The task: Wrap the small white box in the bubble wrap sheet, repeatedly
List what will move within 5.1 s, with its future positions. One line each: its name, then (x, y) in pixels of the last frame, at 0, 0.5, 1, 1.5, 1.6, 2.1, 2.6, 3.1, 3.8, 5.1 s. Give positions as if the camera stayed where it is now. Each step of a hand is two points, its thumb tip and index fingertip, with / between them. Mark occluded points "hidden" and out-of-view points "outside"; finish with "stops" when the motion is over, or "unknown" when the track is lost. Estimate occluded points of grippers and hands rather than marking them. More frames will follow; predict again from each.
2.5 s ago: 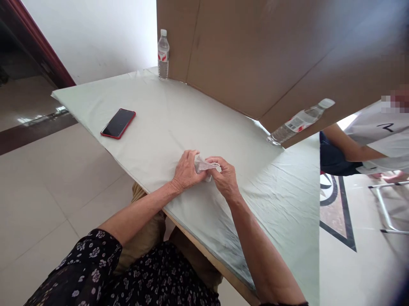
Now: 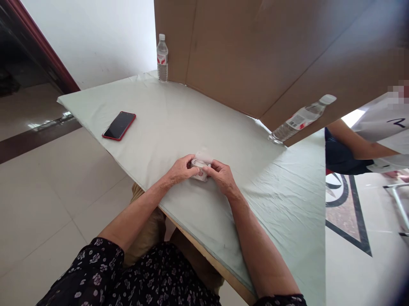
right hand: (203, 167)/(200, 163) (203, 168)/(200, 167) (202, 168)/(200, 168) (202, 160)/(201, 161) (204, 160)/(202, 161) (205, 159)/(202, 159) (206, 160)/(204, 161) (205, 162)/(202, 163) (201, 164)/(198, 166) (197, 175)/(199, 160)

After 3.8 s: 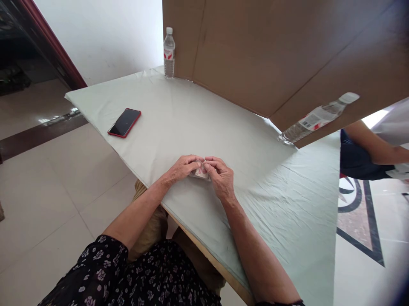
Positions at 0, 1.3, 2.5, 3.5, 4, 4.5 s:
left hand: (202, 164)/(205, 163) (200, 164)/(205, 161) (200, 163)/(203, 160) (199, 160)/(201, 160) (195, 157)/(200, 159) (198, 161)/(201, 160)
right hand: (206, 164)/(203, 166) (202, 175)/(203, 159) (202, 176)/(204, 161) (202, 174)/(203, 162) (201, 177)/(203, 161) (201, 173)/(201, 164)

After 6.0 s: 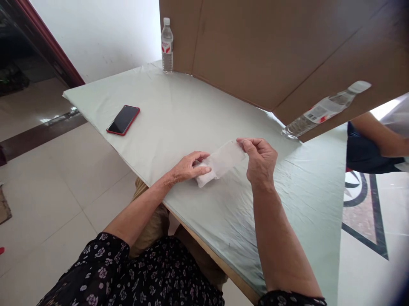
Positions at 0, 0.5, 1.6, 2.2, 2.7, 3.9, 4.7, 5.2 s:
small white box: (204, 174) (215, 177) (219, 168) (219, 168) (217, 169) (271, 181) stops
left hand: (210, 169)/(211, 157) (208, 171)/(208, 165) (193, 159)/(195, 155) (205, 161)/(204, 154) (196, 174)/(207, 165) (193, 172)/(203, 157) (201, 179)/(202, 161) (200, 181)/(201, 164)
right hand: (245, 141)/(241, 143) (253, 130)/(248, 131) (251, 162)/(253, 154) (221, 177)/(218, 177) (223, 173)/(223, 163) (221, 189)/(221, 169) stops

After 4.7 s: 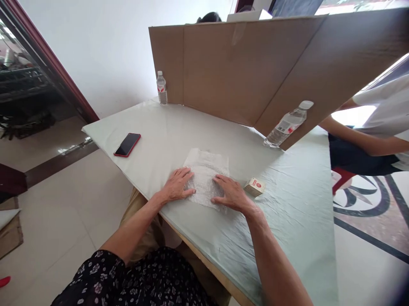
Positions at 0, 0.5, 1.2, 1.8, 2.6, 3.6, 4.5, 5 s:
small white box: (255, 187) (255, 187) (255, 187) (239, 182) (206, 177) (204, 175) (203, 183) (198, 182)
bubble wrap sheet: (206, 176) (206, 176) (206, 176) (206, 176) (206, 176) (206, 169) (204, 169) (202, 168)
left hand: (193, 191)/(194, 174) (193, 192)/(193, 177) (194, 191)/(195, 174) (193, 192)/(194, 173) (193, 193)/(194, 174) (196, 185)/(196, 184) (200, 178)/(199, 181) (199, 176)/(198, 178)
right hand: (213, 197)/(210, 180) (212, 197)/(211, 180) (238, 182)/(239, 167) (236, 181)/(238, 172) (205, 179)/(200, 169) (213, 186)/(211, 187) (209, 180)/(208, 182) (202, 186)/(199, 180)

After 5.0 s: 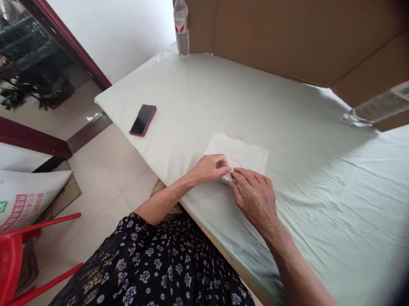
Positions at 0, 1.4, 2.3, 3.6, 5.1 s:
small white box: (228, 175) (226, 174) (233, 179) (233, 177) (237, 184)
bubble wrap sheet: (236, 159) (238, 159) (247, 169) (236, 161) (237, 182)
left hand: (229, 168)/(227, 169) (211, 165)/(207, 167) (230, 178)/(232, 176) (232, 179)/(236, 162) (233, 181)/(233, 162)
right hand: (234, 181)/(230, 174) (234, 179)/(224, 174) (265, 198)/(270, 190) (240, 189)/(242, 166) (241, 185)/(231, 178)

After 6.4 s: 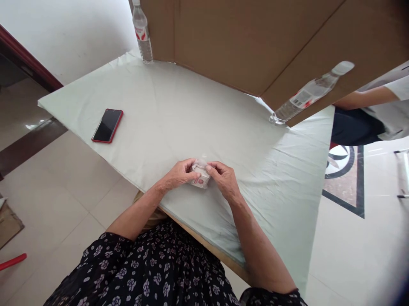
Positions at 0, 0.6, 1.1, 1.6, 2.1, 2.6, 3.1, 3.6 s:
small white box: (200, 177) (199, 176) (199, 176) (205, 166) stops
bubble wrap sheet: (201, 173) (199, 174) (199, 175) (203, 165) stops
left hand: (201, 176)/(204, 166) (199, 168)/(200, 166) (198, 167)/(200, 166) (189, 164)/(191, 156) (190, 163)/(188, 150) (199, 165)/(194, 144) (201, 166)/(199, 157) (201, 168)/(201, 159)
right hand: (206, 167)/(203, 165) (204, 167)/(200, 169) (197, 184)/(199, 169) (203, 172)/(205, 161) (209, 175)/(218, 159) (213, 160)/(212, 153) (211, 148)/(209, 151) (207, 151)/(208, 155)

